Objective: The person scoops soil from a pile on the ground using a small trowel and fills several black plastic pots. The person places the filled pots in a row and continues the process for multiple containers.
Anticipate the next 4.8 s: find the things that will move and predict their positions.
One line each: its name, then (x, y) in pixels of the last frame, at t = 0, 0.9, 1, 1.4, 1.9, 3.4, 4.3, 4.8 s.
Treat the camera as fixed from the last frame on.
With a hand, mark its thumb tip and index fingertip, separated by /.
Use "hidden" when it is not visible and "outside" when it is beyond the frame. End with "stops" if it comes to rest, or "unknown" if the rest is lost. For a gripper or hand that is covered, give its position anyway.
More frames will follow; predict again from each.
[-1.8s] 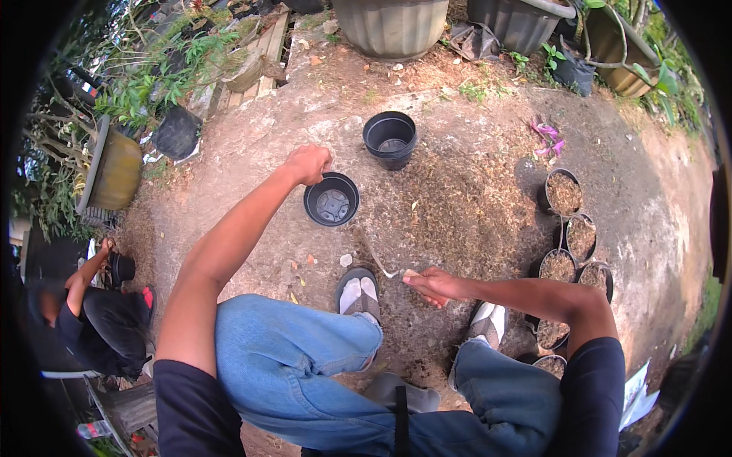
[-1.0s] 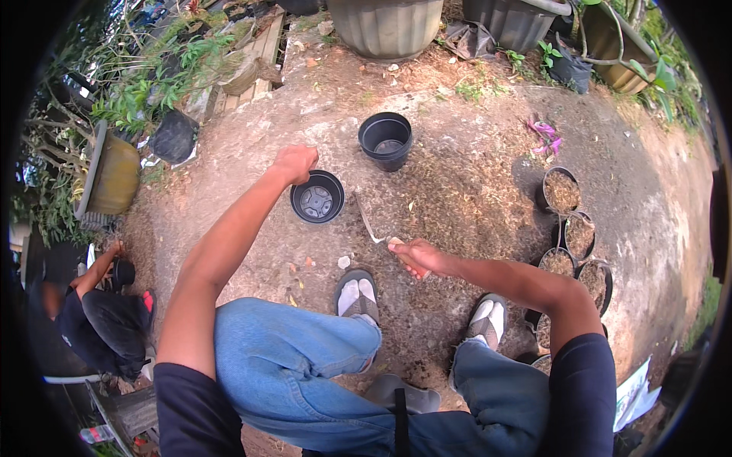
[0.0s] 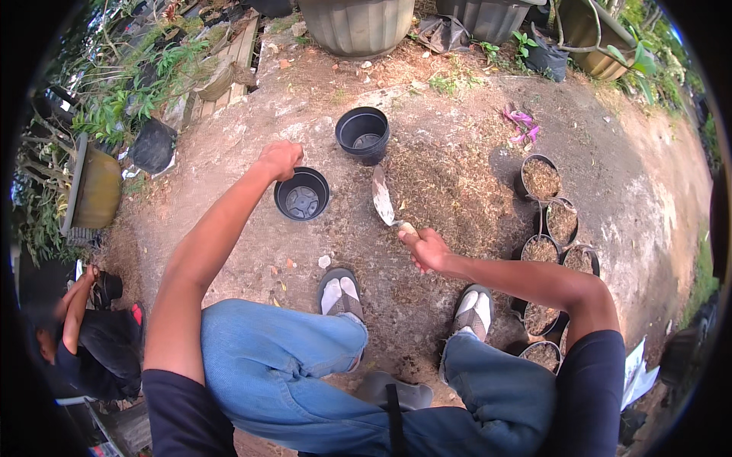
small black plastic pot: (302, 194) (327, 211) (326, 211) (326, 210) (329, 209) (333, 212) (360, 231) (368, 233)
metal trowel with wooden handle: (385, 209) (437, 272) (435, 251) (422, 300) (415, 239) (453, 288) (450, 350) (441, 358)
left hand: (289, 172)/(295, 163) (317, 194)/(319, 182) (317, 194)/(318, 182) (315, 189)/(317, 180) (318, 186)/(321, 177) (326, 188)/(331, 179) (358, 200)/(369, 197) (367, 199)/(378, 197)
right hand: (402, 232)/(413, 251) (464, 284)/(477, 273) (465, 265)/(480, 259) (456, 300)/(470, 290) (445, 256)/(460, 257) (486, 286)/(500, 264) (477, 364)/(493, 358) (470, 366)/(489, 362)

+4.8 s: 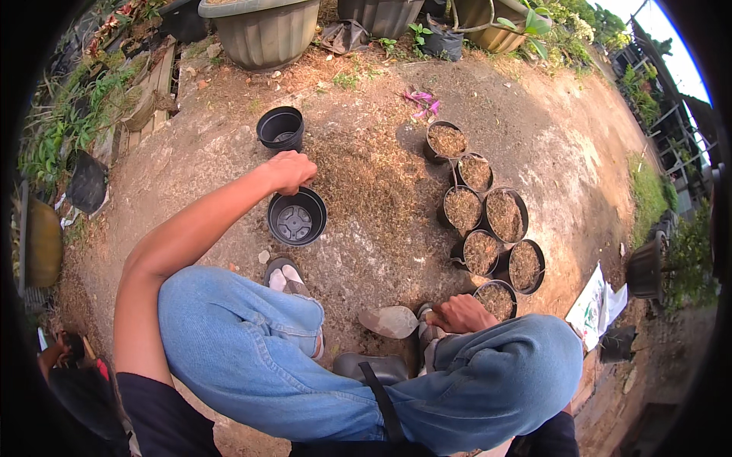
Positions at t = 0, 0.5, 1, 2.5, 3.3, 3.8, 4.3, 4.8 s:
small black plastic pot: (296, 217) (294, 217) (302, 215) (337, 252) (341, 230) (334, 235) (339, 234) (341, 234)
metal trowel with wooden handle: (399, 322) (395, 269) (403, 281) (385, 220) (396, 212) stops
left hand: (290, 186)/(299, 182) (287, 186)/(295, 183) (296, 184)/(304, 182) (316, 247)/(309, 240) (314, 233)/(312, 233) (313, 234)/(310, 237) (319, 229)/(314, 231) (317, 229)/(313, 230)
right hand: (430, 321)/(447, 314) (427, 283)/(440, 278) (427, 310)/(436, 308) (390, 232)/(400, 239) (399, 226)/(408, 231) (403, 231)/(412, 236) (406, 229)/(414, 233) (408, 227)/(414, 237)

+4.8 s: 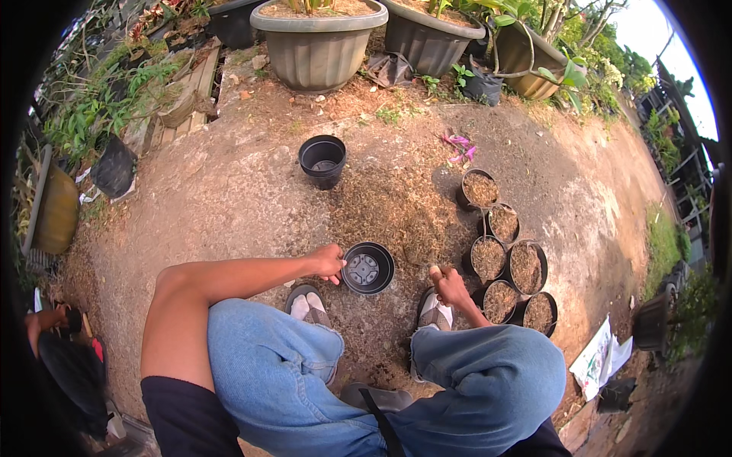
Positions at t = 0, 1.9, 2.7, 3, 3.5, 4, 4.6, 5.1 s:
metal trowel with wooden handle: (429, 254) (392, 280) (390, 278) (388, 279) (388, 280) (387, 278) stops
left hand: (346, 262)/(341, 262) (343, 306)/(364, 261) (349, 309)/(370, 264) (345, 306)/(361, 262) (346, 303)/(367, 261) (348, 313)/(379, 272) (347, 321)/(387, 286) (346, 320)/(382, 283)
right hand: (433, 270)/(437, 281) (411, 292)/(424, 302) (409, 292)/(422, 302) (409, 291)/(421, 302) (409, 290)/(425, 304) (409, 289)/(425, 303) (405, 286)/(419, 303) (405, 285)/(419, 302)

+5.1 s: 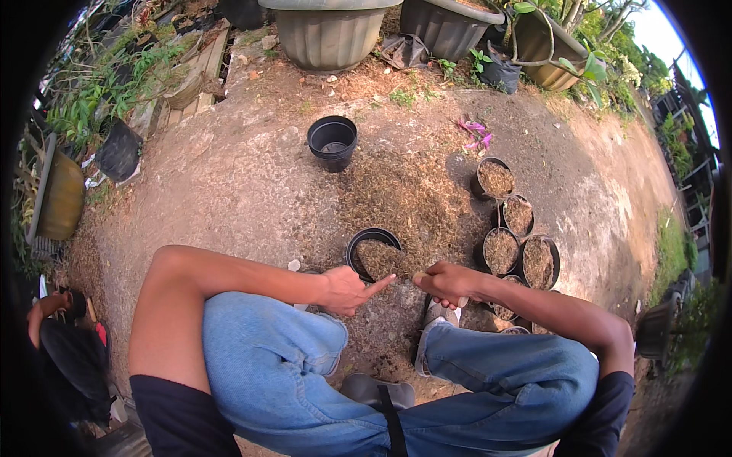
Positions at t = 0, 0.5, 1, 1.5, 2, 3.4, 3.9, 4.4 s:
metal trowel with wooden handle: (392, 264) (390, 265) (392, 268) (394, 265) (395, 266) (452, 256) (432, 294) (430, 293)
left hand: (352, 309)/(390, 273) (369, 299)/(407, 266) (370, 297)/(400, 256) (356, 307)/(392, 268) (352, 302)/(381, 260) (353, 282)/(367, 243) (359, 247)/(355, 237) (356, 261)/(347, 274)
right hand: (414, 276)/(428, 295) (411, 279)/(424, 295) (411, 281)/(425, 297) (414, 277)/(429, 296) (414, 276)/(431, 297) (473, 275)/(487, 288) (451, 319)/(456, 329) (445, 320)/(449, 328)

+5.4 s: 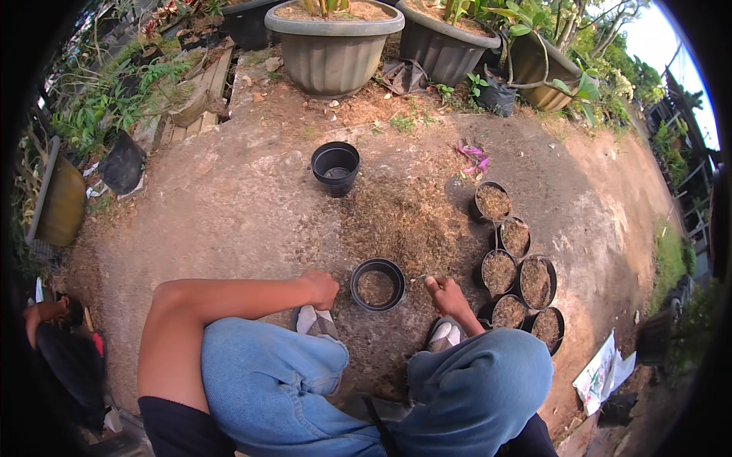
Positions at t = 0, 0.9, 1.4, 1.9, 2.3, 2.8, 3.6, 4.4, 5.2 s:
metal trowel with wooden handle: (424, 267) (424, 268) (423, 265) (439, 273) (437, 289) (407, 297) (401, 297) stops
left hand: (326, 302)/(323, 296) (350, 287)/(338, 286) (352, 277)/(344, 290) (359, 297)/(355, 308) (353, 289)/(340, 247) (364, 328)/(399, 291) (357, 331)/(387, 291) (357, 329)/(397, 300) (366, 333)/(402, 302)
right hand: (428, 278)/(433, 295) (435, 282)/(442, 300) (438, 285)/(446, 303) (462, 290)/(468, 308) (469, 299)/(479, 310) (431, 305)/(452, 318) (423, 304)/(445, 318) stops

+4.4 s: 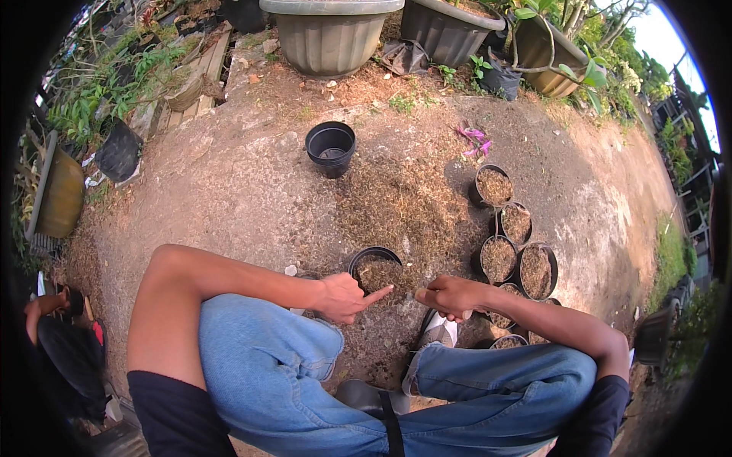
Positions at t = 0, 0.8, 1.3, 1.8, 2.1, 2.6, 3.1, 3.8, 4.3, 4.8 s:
metal trowel with wooden handle: (396, 284) (395, 284) (400, 273) (417, 252) (460, 264) (416, 239) (430, 245) (432, 242) (432, 267) (405, 283)
left hand: (352, 314)/(393, 285) (361, 318)/(399, 287) (356, 264)/(343, 257) (350, 268)/(341, 267) (348, 270)/(340, 277) (344, 275)/(340, 272) (350, 271)/(338, 271) (353, 278)/(346, 290) (367, 281)/(377, 244) (358, 314)/(387, 280)
right hand: (418, 292)/(438, 311) (415, 294)/(440, 310) (426, 282)/(438, 286) (454, 266)/(465, 266) (473, 291)/(481, 299) (423, 248)/(426, 259) (430, 258)/(435, 273) (445, 265)/(450, 281) (463, 281)/(474, 292) (433, 292)/(456, 306)

